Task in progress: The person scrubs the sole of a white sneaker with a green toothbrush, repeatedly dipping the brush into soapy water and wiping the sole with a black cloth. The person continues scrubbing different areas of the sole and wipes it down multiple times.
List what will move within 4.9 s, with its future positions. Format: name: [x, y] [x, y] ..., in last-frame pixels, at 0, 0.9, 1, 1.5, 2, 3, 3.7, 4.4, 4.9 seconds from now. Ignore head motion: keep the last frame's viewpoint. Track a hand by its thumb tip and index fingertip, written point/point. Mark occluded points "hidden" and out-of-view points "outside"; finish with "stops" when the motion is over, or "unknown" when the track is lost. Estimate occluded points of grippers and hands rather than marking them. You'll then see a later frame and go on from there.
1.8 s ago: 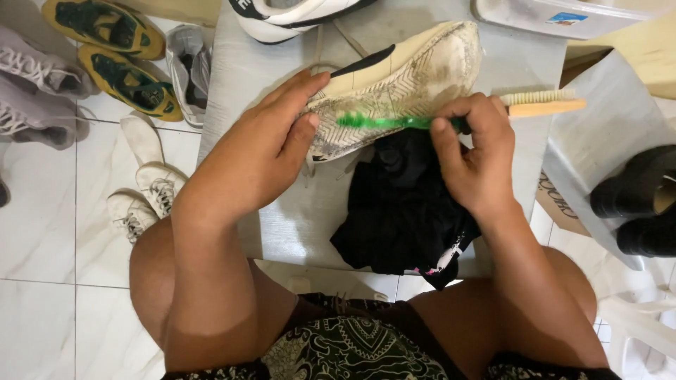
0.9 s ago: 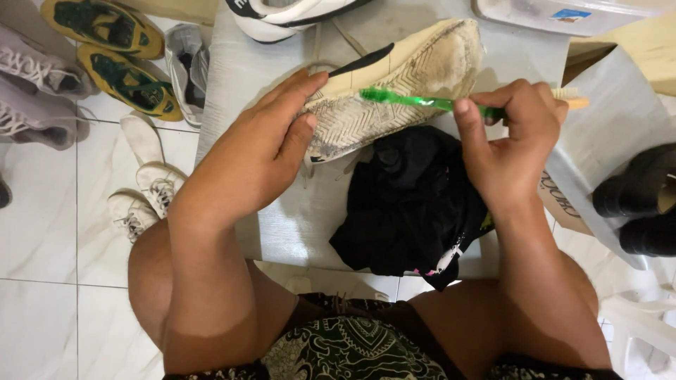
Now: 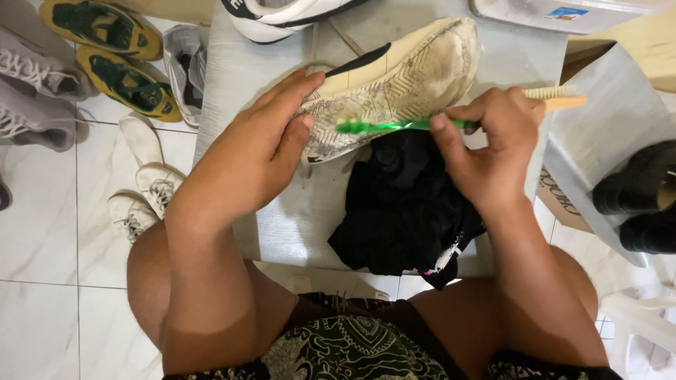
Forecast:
green toothbrush: [408, 125] [419, 112] [435, 98] [431, 105] [413, 121] [423, 109] [380, 144] [404, 134] [410, 127]
right hand: [435, 114]/[451, 126] [444, 104]/[457, 118] [460, 93]/[473, 107] [458, 96]/[471, 113] [440, 110]/[455, 119] [447, 101]/[459, 112] [403, 136]/[421, 134] [429, 120]/[445, 128] [434, 112]/[454, 122]

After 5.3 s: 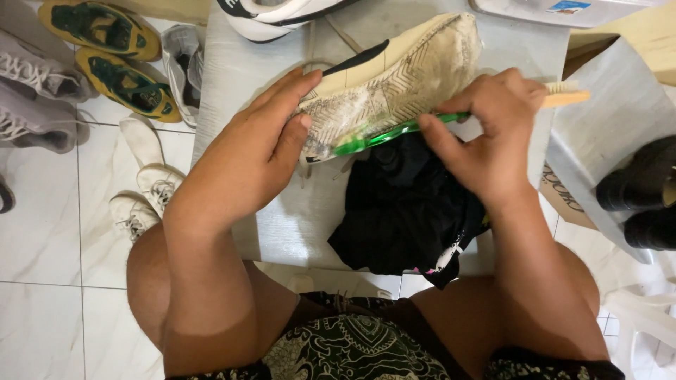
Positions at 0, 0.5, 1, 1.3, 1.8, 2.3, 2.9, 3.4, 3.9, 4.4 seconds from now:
green toothbrush: [401, 129] [402, 125] [412, 121] [465, 105] [477, 100] [486, 94] [458, 104] [450, 104] [442, 94] [428, 101]
right hand: [422, 112]/[442, 118] [418, 110]/[440, 110] [429, 106]/[449, 106] [481, 91]/[501, 96] [490, 85]/[512, 94] [501, 76]/[516, 88] [477, 88]/[495, 95] [466, 86]/[486, 95] [462, 80]/[478, 87] [445, 87]/[464, 91]

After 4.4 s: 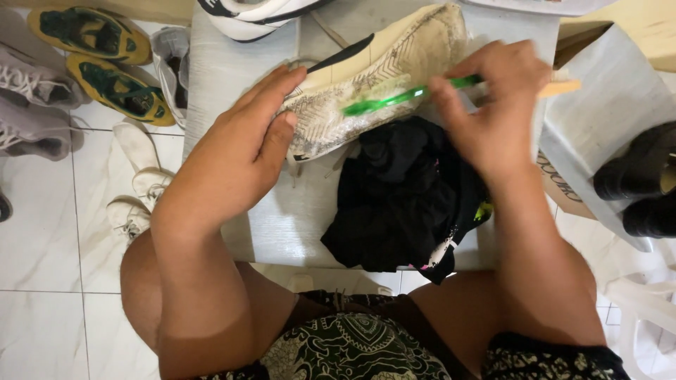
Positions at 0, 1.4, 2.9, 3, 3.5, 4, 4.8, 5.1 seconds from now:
green toothbrush: [414, 94] [454, 59] [473, 60] [488, 50] [424, 80] [439, 78] outside outside
right hand: [430, 79]/[450, 82] [474, 49]/[497, 61] [491, 46]/[509, 60] [508, 36]/[529, 57] [442, 64]/[457, 84] [455, 69]/[475, 86] [662, 2]/outside outside

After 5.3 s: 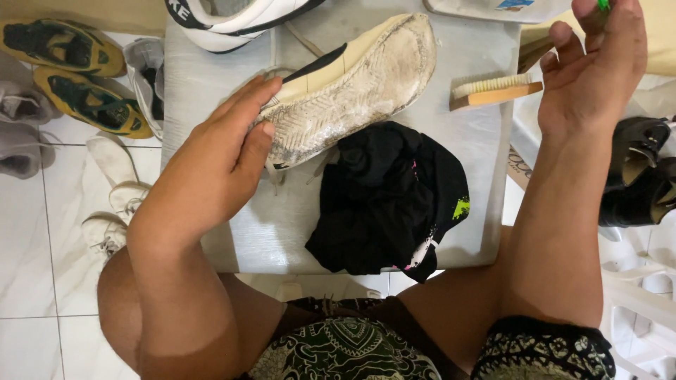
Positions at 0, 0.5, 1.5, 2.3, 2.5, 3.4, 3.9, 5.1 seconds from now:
black cloth: [388, 201] [388, 201] [378, 190] [366, 198] [364, 192] [358, 179] [359, 175] [369, 186]
right hand: [627, 9]/[602, 1] [633, 4]/outside [380, 109]/[389, 58] [317, 196]/[282, 193] [405, 174]/[399, 139] [303, 200]/[274, 189] [312, 167]/[293, 140] [368, 116]/[371, 69]

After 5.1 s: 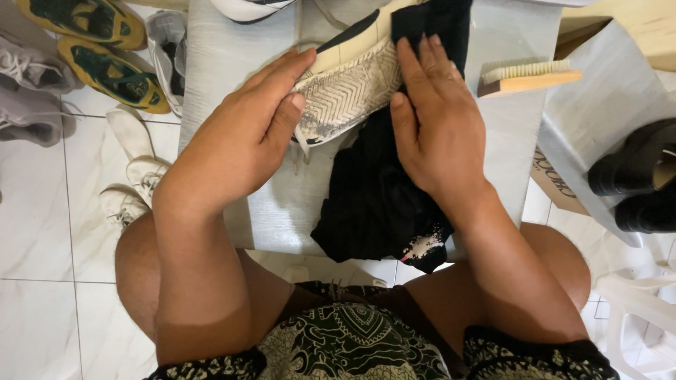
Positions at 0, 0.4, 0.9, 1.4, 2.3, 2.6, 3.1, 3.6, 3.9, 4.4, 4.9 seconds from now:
white sneaker with dirty sole: [379, 62] [378, 62] [378, 63] [386, 63] [373, 57] [356, 57] [355, 55] [355, 57] [356, 56] [341, 53] [343, 51]
green toothbrush: hidden hidden hidden hidden outside outside outside [494, 26] [388, 113] [387, 100] [366, 114]
black cloth: [393, 169] [395, 168] [396, 179] [397, 190] stops
left hand: [300, 99]/[311, 54] [301, 100]/[311, 52] [297, 94]/[308, 50] [299, 91]/[317, 39] [321, 141]/[317, 55] [308, 129]/[288, 52] [308, 127]/[287, 50] [314, 133]/[291, 53] [317, 131]/[294, 54] [299, 129]/[272, 57] [308, 126]/[282, 58]
right hand: [398, 94]/[406, 44] [420, 85]/[437, 32] [422, 124]/[422, 106] [477, 94]/[470, 99] outside outside [604, 31]/[633, 14] [512, 69]/[502, 64] [436, 100]/[440, 120] [438, 99]/[437, 117] [426, 131]/[407, 108]

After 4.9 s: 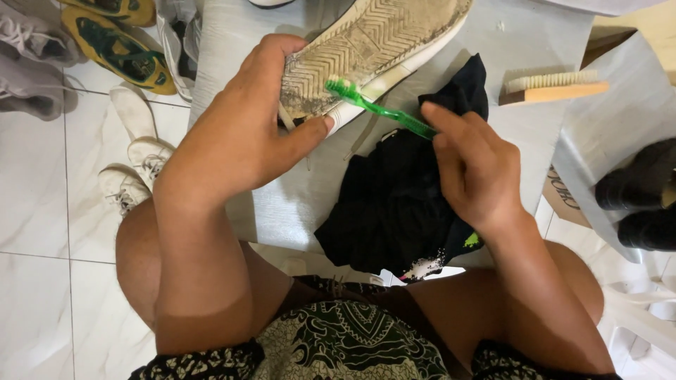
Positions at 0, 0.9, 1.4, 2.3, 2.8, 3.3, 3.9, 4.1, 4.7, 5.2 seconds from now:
green toothbrush: [393, 115] [421, 94] [444, 86] [453, 82] [437, 88] [387, 127] [389, 117] [482, 59] [490, 47] [481, 48]
right hand: [447, 135]/[431, 110] [473, 134]/[451, 114] [493, 128]/[470, 104] [500, 117]/[477, 101] [487, 129]/[463, 107] [444, 158]/[417, 142] [442, 152]/[423, 134] [519, 110]/[501, 82] [524, 100]/[510, 67] [515, 102]/[500, 65]

